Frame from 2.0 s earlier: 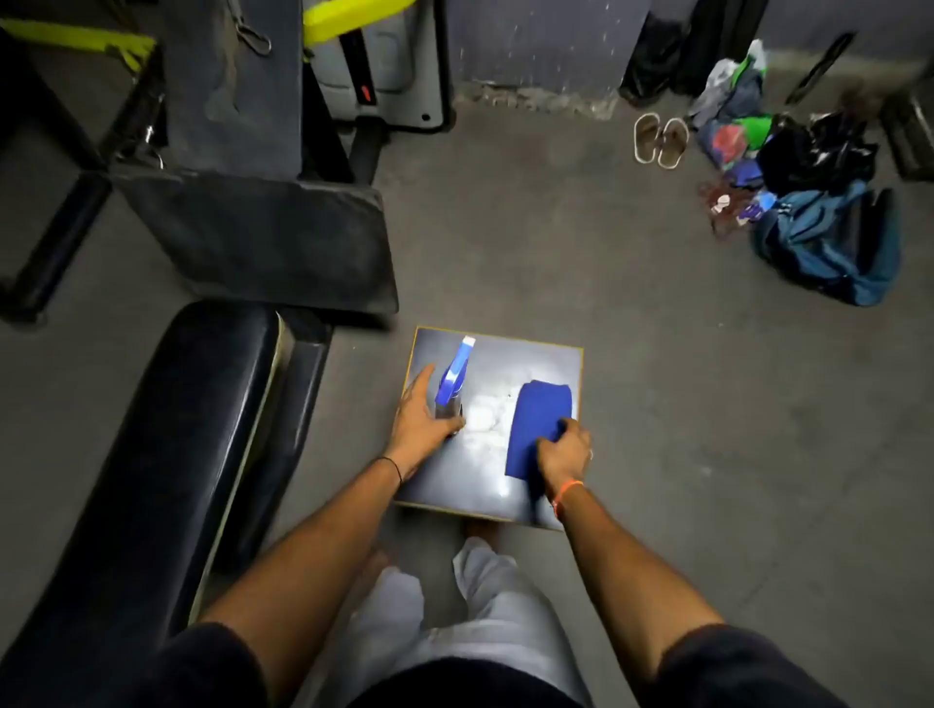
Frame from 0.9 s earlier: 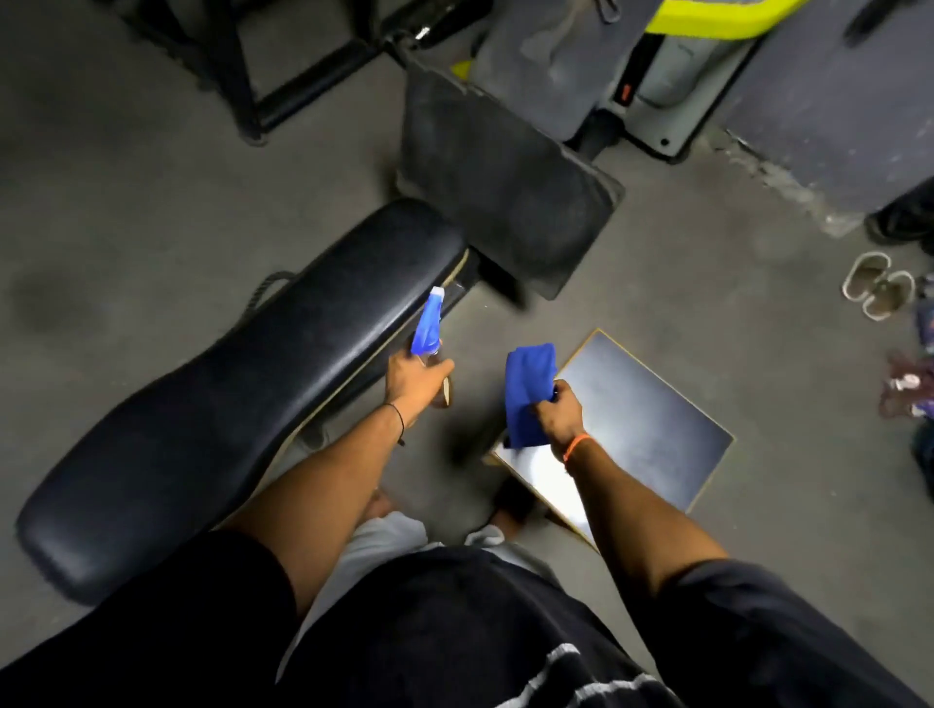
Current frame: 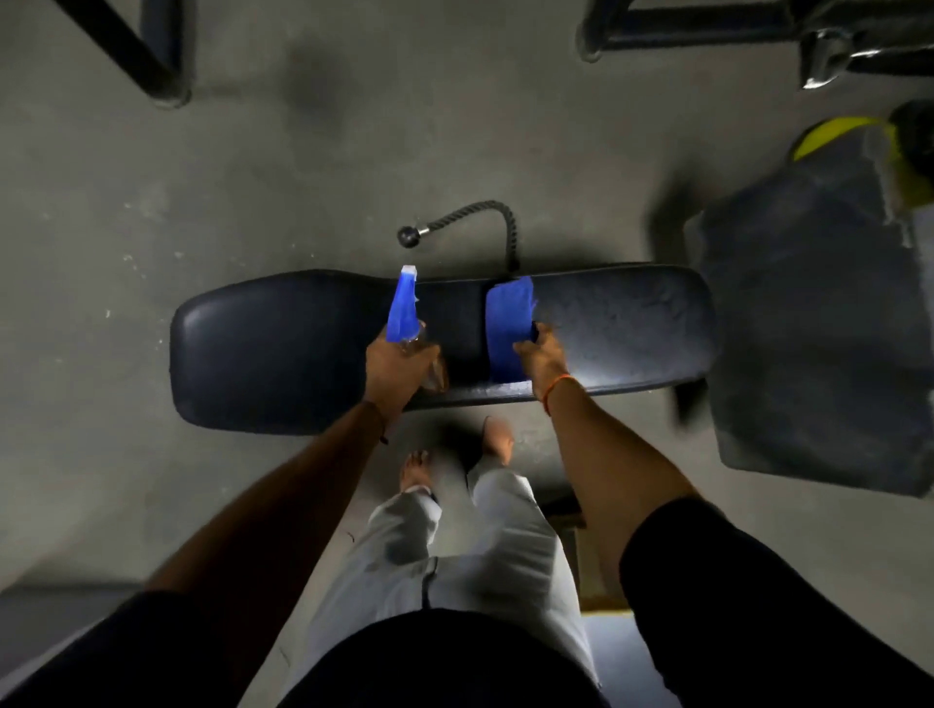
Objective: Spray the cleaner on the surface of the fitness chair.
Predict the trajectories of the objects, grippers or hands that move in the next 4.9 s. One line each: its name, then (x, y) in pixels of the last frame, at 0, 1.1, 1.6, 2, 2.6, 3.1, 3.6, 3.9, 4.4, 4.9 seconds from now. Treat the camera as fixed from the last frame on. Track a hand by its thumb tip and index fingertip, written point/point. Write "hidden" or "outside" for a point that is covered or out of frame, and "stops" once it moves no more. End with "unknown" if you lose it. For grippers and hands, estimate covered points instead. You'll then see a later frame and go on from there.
clear spray bottle with blue trigger head: (412, 333) (363, 348) (392, 352) (388, 364) (438, 462) (456, 418) (414, 461) (382, 426) (373, 427) (303, 432)
folded blue cloth: (509, 328) (460, 334) stops
left hand: (431, 350)/(422, 336) (381, 367)/(370, 353) (414, 385)/(389, 353) (388, 405)/(365, 358) (337, 416)/(304, 357) (336, 416)/(305, 357) (304, 410)/(280, 356) (277, 415)/(227, 370) (275, 415)/(228, 367) (217, 409)/(189, 385)
right hand: (520, 354)/(522, 331) (480, 376)/(466, 347) (385, 378)/(392, 326) (370, 341)/(388, 327) (397, 414)/(406, 425) (429, 370)/(434, 380) (359, 428)/(375, 438) (335, 391)/(346, 398) (321, 392)/(331, 405) (239, 408)/(260, 420)

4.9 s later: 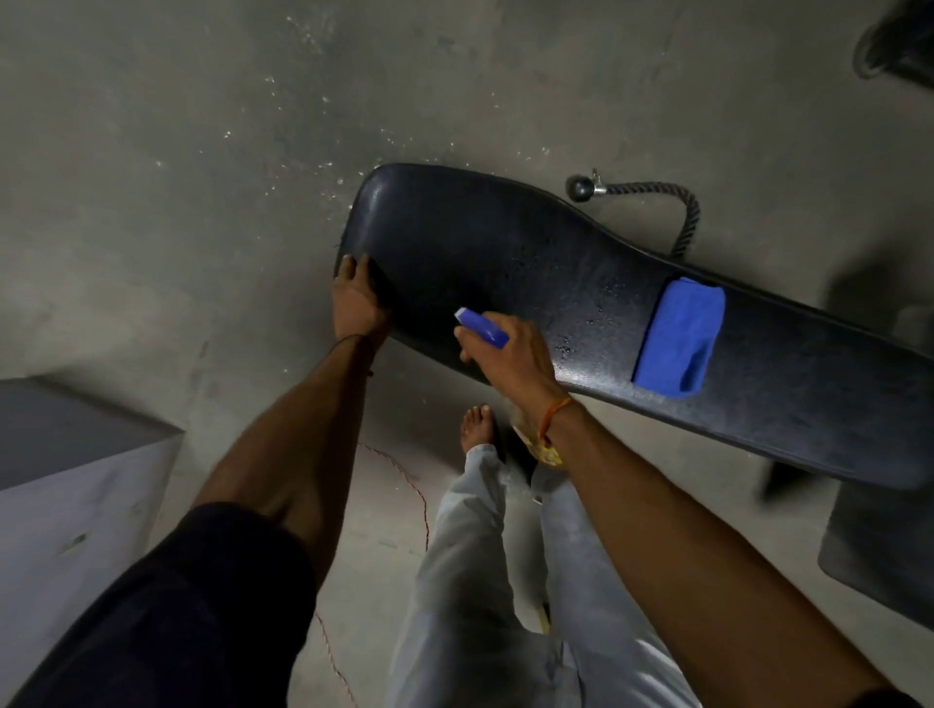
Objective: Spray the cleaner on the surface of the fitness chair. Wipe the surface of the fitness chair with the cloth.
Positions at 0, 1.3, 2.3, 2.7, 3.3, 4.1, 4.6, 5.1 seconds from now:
clear spray bottle with blue trigger head: (515, 384) (683, 375) (764, 375) (774, 367) (814, 402) stops
folded blue cloth: (679, 337) (679, 337) (679, 337) (679, 337) (679, 337) (644, 305) (618, 317) (590, 337)
left hand: (392, 307)/(368, 265) (585, 369)/(580, 315) (612, 374)/(628, 296) (615, 375)/(628, 296) (590, 327)/(593, 279) (580, 321)/(586, 277) (536, 299)/(536, 251) (535, 297)/(535, 249)
right hand: (459, 327)/(470, 349) (740, 370)/(751, 356) (816, 371)/(876, 367) (793, 392)/(867, 381) (676, 398)/(674, 376) (638, 277)/(666, 246) (605, 292)/(631, 260) (572, 312)/(596, 276)

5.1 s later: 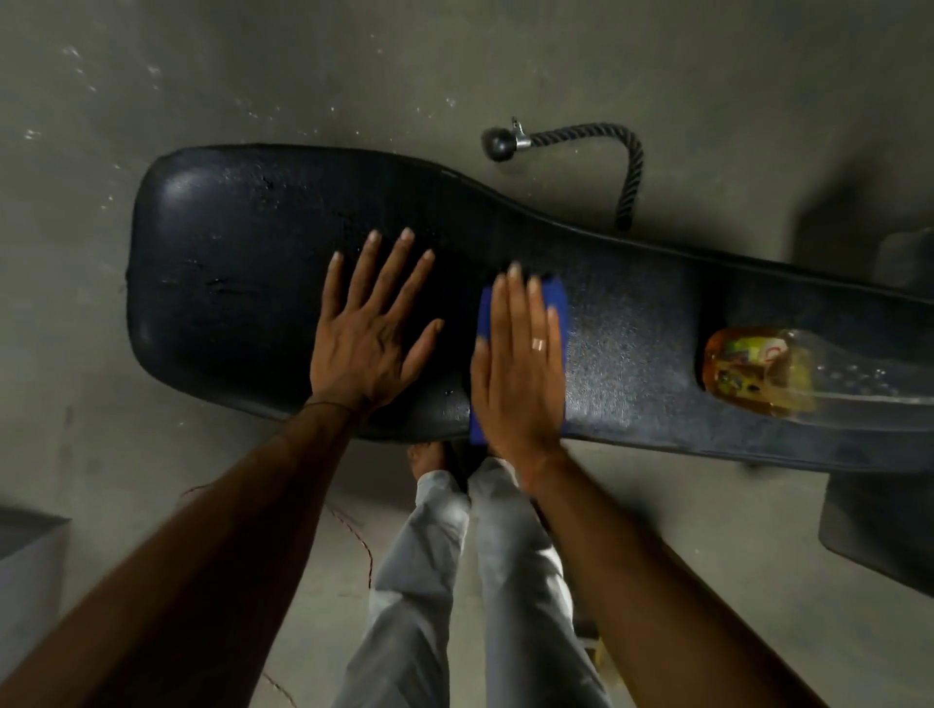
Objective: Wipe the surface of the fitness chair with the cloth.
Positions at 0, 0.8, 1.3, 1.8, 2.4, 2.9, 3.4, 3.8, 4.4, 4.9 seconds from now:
folded blue cloth: (521, 359) (497, 237) (456, 242) (421, 211) (390, 231) (339, 193) (300, 196) (302, 271) (223, 272) (221, 260)
left hand: (433, 319)/(419, 250) (431, 319)/(419, 254) (320, 298)/(301, 230) (321, 297)/(303, 229) (300, 295)/(285, 230) (241, 281)/(202, 218) (218, 276)/(185, 218) (203, 281)/(177, 222) (163, 300)/(140, 255) (238, 296)/(175, 244)
right hand: (486, 334)/(512, 277) (468, 201)/(492, 152) (424, 217)/(439, 154) (383, 182)/(411, 127) (351, 209)/(376, 148) (286, 164)/(314, 109) (242, 176)/(256, 111) (241, 261)/(236, 191) (145, 262)/(164, 200) (292, 265)/(288, 204)

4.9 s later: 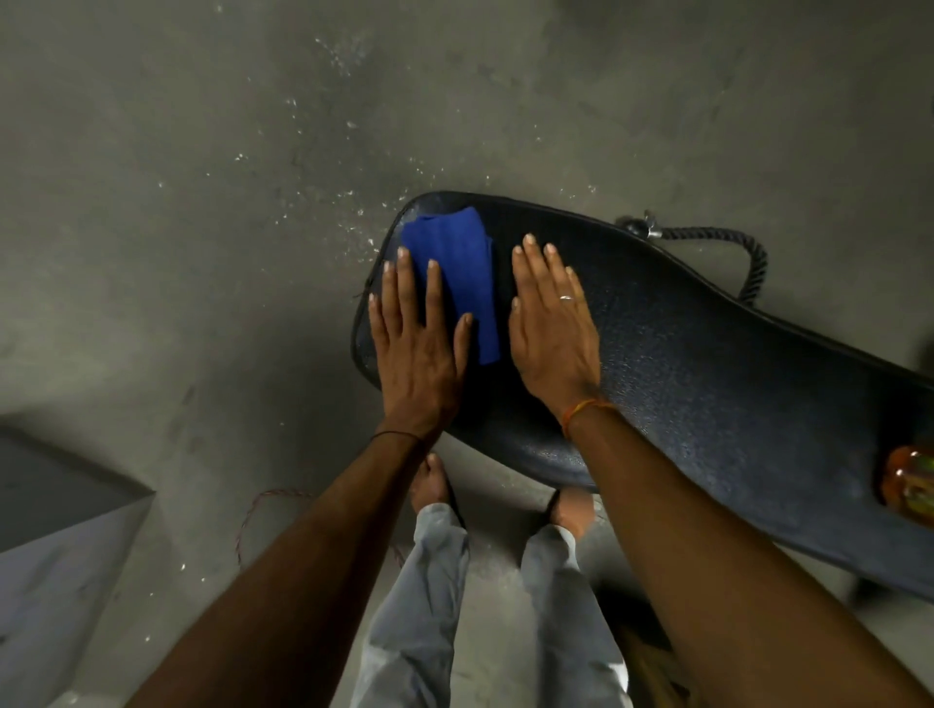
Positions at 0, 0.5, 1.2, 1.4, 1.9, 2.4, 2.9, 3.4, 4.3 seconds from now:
folded blue cloth: (450, 285) (446, 270) (420, 308) (412, 319) (417, 274) (424, 243) (419, 264) (432, 245) (493, 257)
left hand: (468, 317)/(427, 265) (483, 302)/(450, 254) (457, 278)/(440, 224) (449, 317)/(430, 264) (456, 268)/(438, 214) (468, 232)/(447, 182) (462, 262)/(436, 209) (478, 242)/(458, 188) (535, 256)/(523, 199)
right hand: (517, 300)/(526, 249) (536, 298)/(545, 250) (536, 295)/(546, 249) (535, 297)/(547, 248) (534, 301)/(545, 246) (537, 299)/(546, 245) (535, 299)/(547, 248) (538, 298)/(549, 248) (600, 335)/(629, 289)

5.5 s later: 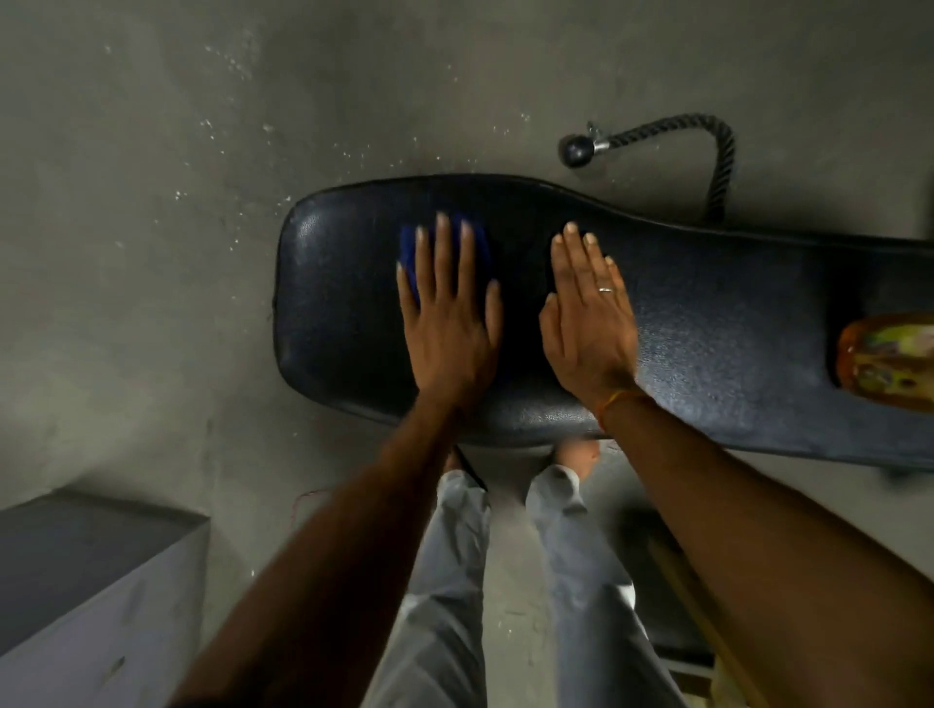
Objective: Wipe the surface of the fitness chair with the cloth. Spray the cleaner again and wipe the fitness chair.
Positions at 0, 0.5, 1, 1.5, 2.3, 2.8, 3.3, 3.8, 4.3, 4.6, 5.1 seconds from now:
clear spray bottle with blue trigger head: (890, 361) (890, 361) (890, 361) (890, 361) (890, 361) (890, 361) (890, 361) (890, 361) (930, 315) (868, 420) (677, 511)
folded blue cloth: (445, 296) (477, 247) (512, 255) (546, 243) (639, 356) (674, 349) (644, 366) (609, 314) stops
left hand: (492, 286)/(457, 233) (523, 236)/(489, 185) (562, 257)/(532, 201) (596, 237)/(567, 183) (686, 359)/(678, 298) (722, 355)/(720, 295) (683, 374)/(686, 315) (723, 387)/(733, 294) (710, 393)/(738, 292) stops
right hand: (556, 293)/(567, 236) (618, 293)/(637, 236) (624, 308)/(642, 245) (698, 310)/(718, 254) (752, 320)/(759, 267) (774, 339)/(776, 279) (757, 378)/(772, 306) (844, 423)/(839, 389) outside outside (828, 513)/(794, 525)

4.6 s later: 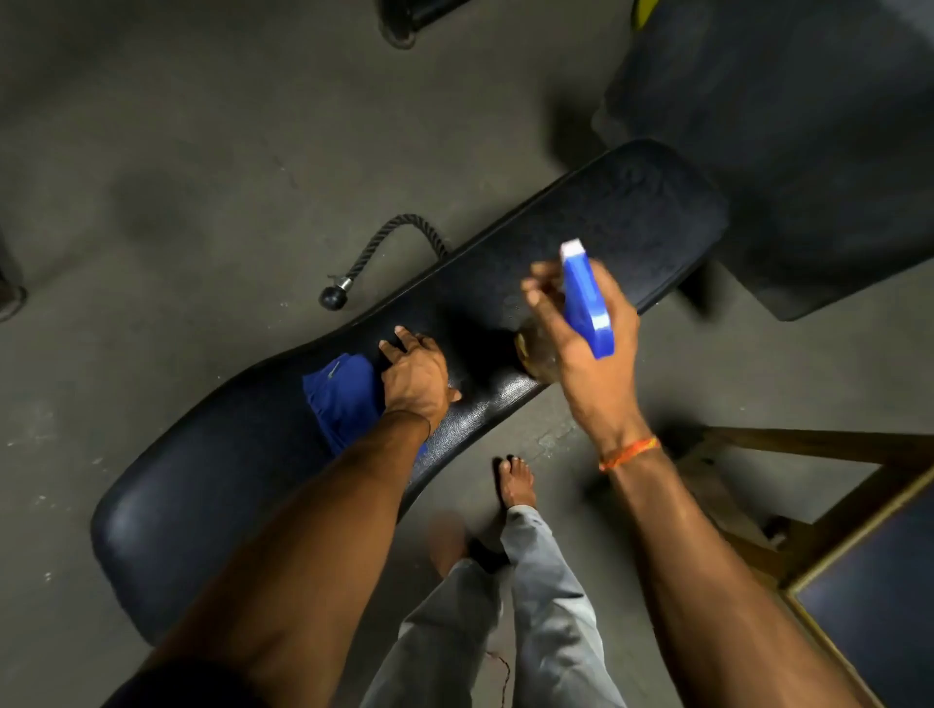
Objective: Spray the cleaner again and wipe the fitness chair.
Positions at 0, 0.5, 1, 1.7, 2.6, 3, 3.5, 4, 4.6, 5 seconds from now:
clear spray bottle with blue trigger head: (562, 328) (555, 475) (598, 487) (636, 447) (634, 394) (678, 400) (597, 417) (550, 361) (310, 391) (250, 443)
left hand: (457, 396)/(415, 332) (456, 397)/(414, 332) (461, 398)/(433, 307) (531, 377)/(483, 298) (532, 375)/(485, 298) (531, 375)/(484, 298) (526, 383)/(499, 319) (560, 425)/(511, 373) (362, 430)/(291, 382) (314, 475)/(238, 435)
right hand: (529, 293)/(536, 274) (523, 420)/(532, 438) (567, 434)/(579, 455) (636, 368)/(634, 394) (643, 313)/(641, 334) (709, 310)/(700, 344) (603, 354)/(607, 375) (525, 322)/(541, 312) (485, 388)/(477, 376) (395, 434)/(388, 409)

